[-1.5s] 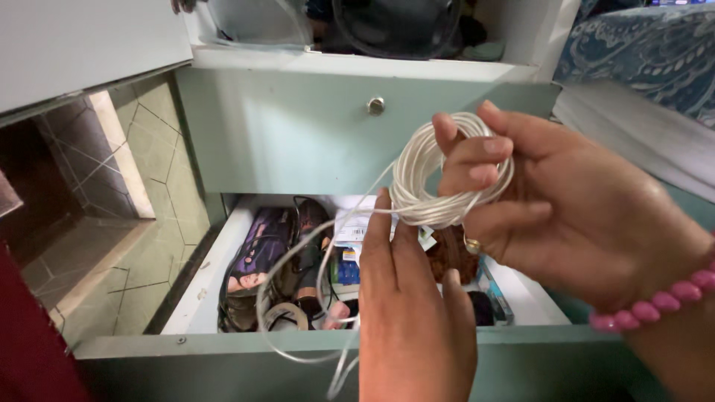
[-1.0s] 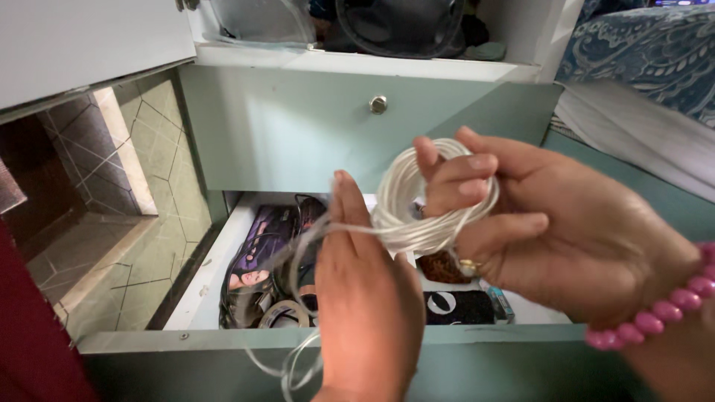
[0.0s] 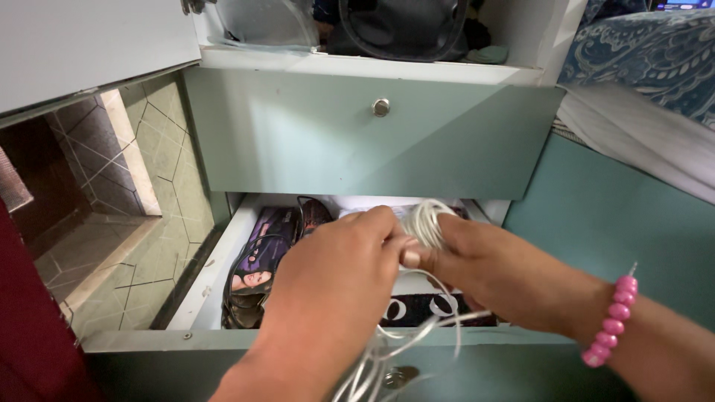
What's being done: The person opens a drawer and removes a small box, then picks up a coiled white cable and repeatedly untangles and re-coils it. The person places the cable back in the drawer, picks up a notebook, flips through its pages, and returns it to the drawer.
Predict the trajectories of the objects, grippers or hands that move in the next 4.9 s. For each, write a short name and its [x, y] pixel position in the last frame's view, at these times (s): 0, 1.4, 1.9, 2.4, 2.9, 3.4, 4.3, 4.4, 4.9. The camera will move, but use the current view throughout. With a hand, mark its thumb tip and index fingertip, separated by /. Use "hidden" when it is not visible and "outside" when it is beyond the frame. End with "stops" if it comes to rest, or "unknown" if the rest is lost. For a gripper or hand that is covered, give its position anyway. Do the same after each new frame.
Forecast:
coiled white cable: [429, 226] [578, 209] [485, 219] [483, 237] [475, 237] [450, 255] [470, 221] [471, 228] [465, 214]
left hand: [398, 240]/[386, 248] [198, 258]/[171, 253] [400, 203]/[410, 233] [432, 218]/[422, 224] [414, 223]/[406, 238] [350, 221]/[340, 213] [314, 272]/[319, 264] [384, 278]/[389, 265] [437, 283]/[412, 237]
right hand: [413, 249]/[422, 269] [618, 177]/[589, 181] [510, 181]/[482, 202] [504, 193]/[481, 214] [492, 189]/[463, 217] [455, 207]/[445, 253] [512, 175]/[495, 186] [508, 182]/[490, 189] [511, 166]/[488, 177]

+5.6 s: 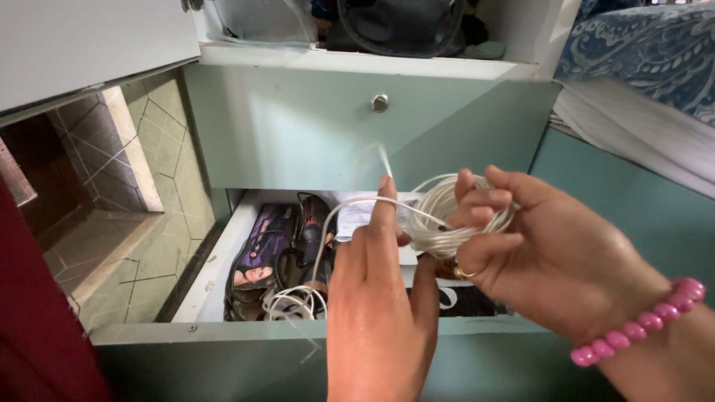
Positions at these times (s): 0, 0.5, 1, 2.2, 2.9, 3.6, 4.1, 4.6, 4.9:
coiled white cable: [456, 214] [465, 214] [463, 218] [509, 203] [469, 201] [480, 209] [455, 272] [449, 316] [456, 282]
left hand: [428, 258]/[386, 183] [417, 296]/[407, 283] [438, 254]/[421, 242] [269, 176]/[266, 223] [458, 249]/[447, 291] [432, 229]/[435, 264] [412, 276]/[382, 299] [373, 228]/[351, 234] [428, 266]/[433, 258]
right hand: [494, 171]/[470, 180] [499, 168]/[471, 182] [449, 207]/[431, 245] [543, 153]/[519, 181] [519, 141]/[489, 178] [518, 152]/[486, 171] [478, 215]/[456, 272] [438, 282]/[445, 336] [444, 230]/[414, 257]

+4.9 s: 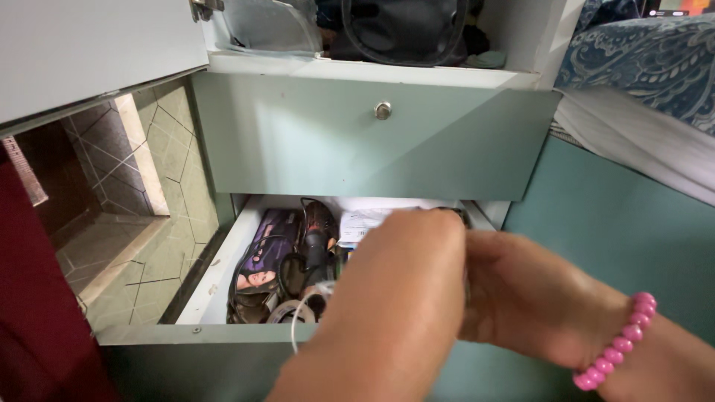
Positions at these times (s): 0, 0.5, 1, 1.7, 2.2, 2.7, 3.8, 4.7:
coiled white cable: [456, 289] [466, 244] [455, 303] [457, 291] [468, 242] [517, 236] [506, 241] [574, 203]
left hand: [429, 273]/[435, 265] [433, 297]/[420, 308] [375, 275]/[353, 269] [426, 294]/[432, 278] [376, 285]/[375, 286] [210, 272]/[226, 265] [245, 194]/[265, 219] [198, 236]/[165, 266]
right hand: [445, 237]/[416, 264] [490, 198]/[454, 211] [450, 269]/[440, 324] [450, 255]/[419, 263] [493, 195]/[477, 211] [565, 187]/[537, 190] [536, 199]/[514, 212] [548, 207]/[540, 225]

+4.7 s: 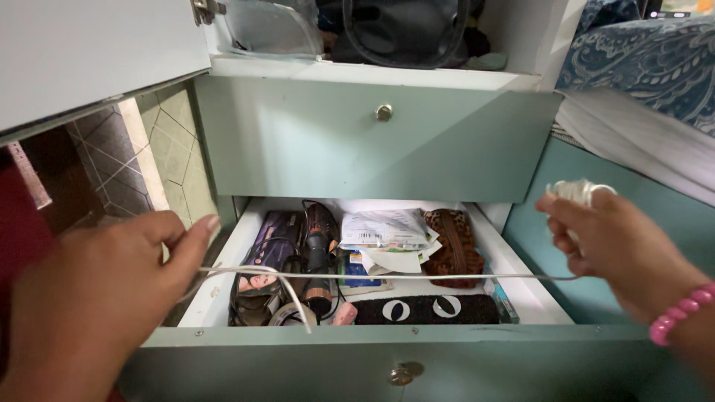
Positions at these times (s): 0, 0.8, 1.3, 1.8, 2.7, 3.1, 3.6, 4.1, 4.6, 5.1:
coiled white cable: [578, 199] [472, 229] [408, 257] [478, 234] [430, 305] [446, 286] [446, 255] [446, 223] [431, 224] [428, 191]
left hand: [206, 233]/[174, 263] [329, 229]/[322, 233] [371, 205]/[352, 202] [279, 183]/[269, 192] [384, 287]/[365, 275] [436, 222]/[401, 247] [413, 249]/[405, 245] [399, 250]/[393, 255] [410, 200]/[402, 207] [396, 231]/[399, 229]
right hand: [552, 204]/[543, 222] [473, 217]/[458, 237] [389, 242]/[392, 263] [463, 210]/[454, 229] [429, 297]/[421, 328] [404, 278]/[414, 298] [439, 217]/[406, 226] [455, 198]/[476, 240] [410, 202]/[397, 222] [442, 145]/[421, 160]

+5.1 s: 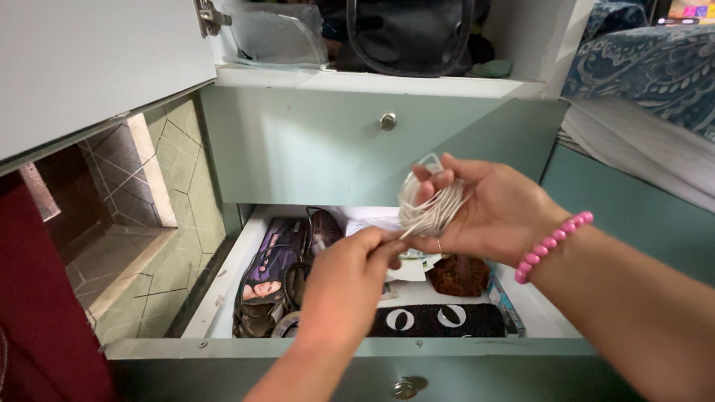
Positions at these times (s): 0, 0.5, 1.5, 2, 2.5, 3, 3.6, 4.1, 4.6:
coiled white cable: [430, 203] [405, 258] [420, 214] [423, 214] [401, 282] [418, 256] [418, 276] [390, 255] [411, 271]
left hand: [397, 244]/[401, 242] [366, 256]/[364, 257] [396, 223]/[428, 239] [403, 280]/[400, 293] [359, 247]/[366, 252] [372, 210]/[394, 209] [376, 208]/[395, 220] [337, 194]/[365, 219] [379, 210]/[393, 245]
right hand: [445, 157]/[423, 172] [385, 235]/[398, 275] [429, 168]/[403, 191] [449, 159]/[417, 192] [389, 268]/[386, 294] [416, 210]/[410, 238] [423, 211]/[408, 246] [370, 218]/[366, 222] [390, 233]/[378, 209]

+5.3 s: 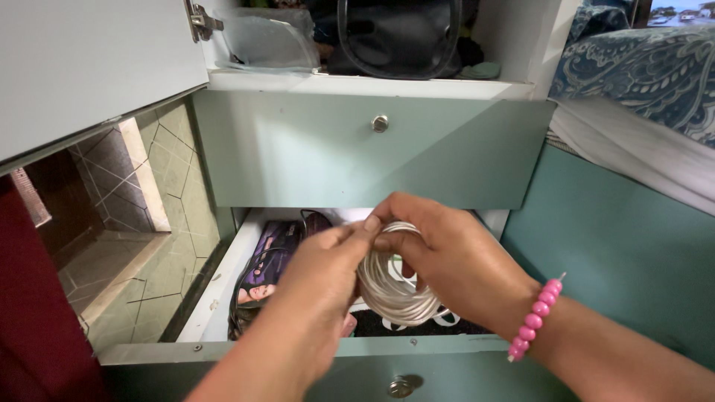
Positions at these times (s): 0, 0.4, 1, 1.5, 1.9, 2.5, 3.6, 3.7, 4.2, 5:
coiled white cable: [399, 275] [412, 266] [398, 272] [403, 262] [409, 276] [434, 282] [402, 273] [392, 269] [334, 255] [247, 256]
left hand: [371, 217]/[383, 239] [375, 233]/[362, 239] [373, 198]/[373, 216] [367, 186]/[377, 230] [372, 193]/[380, 239] [425, 251]/[400, 285] [382, 250]/[395, 280] [371, 245]/[384, 276] [318, 238]/[332, 262] [232, 249]/[239, 266]
right hand: [384, 239]/[374, 229] [393, 221]/[390, 221] [387, 230]/[380, 214] [386, 199]/[371, 211] [382, 186]/[386, 221] [411, 199]/[401, 225] [439, 207]/[402, 236] [417, 264]/[402, 274] [413, 334]/[438, 350] [407, 321]/[430, 344]

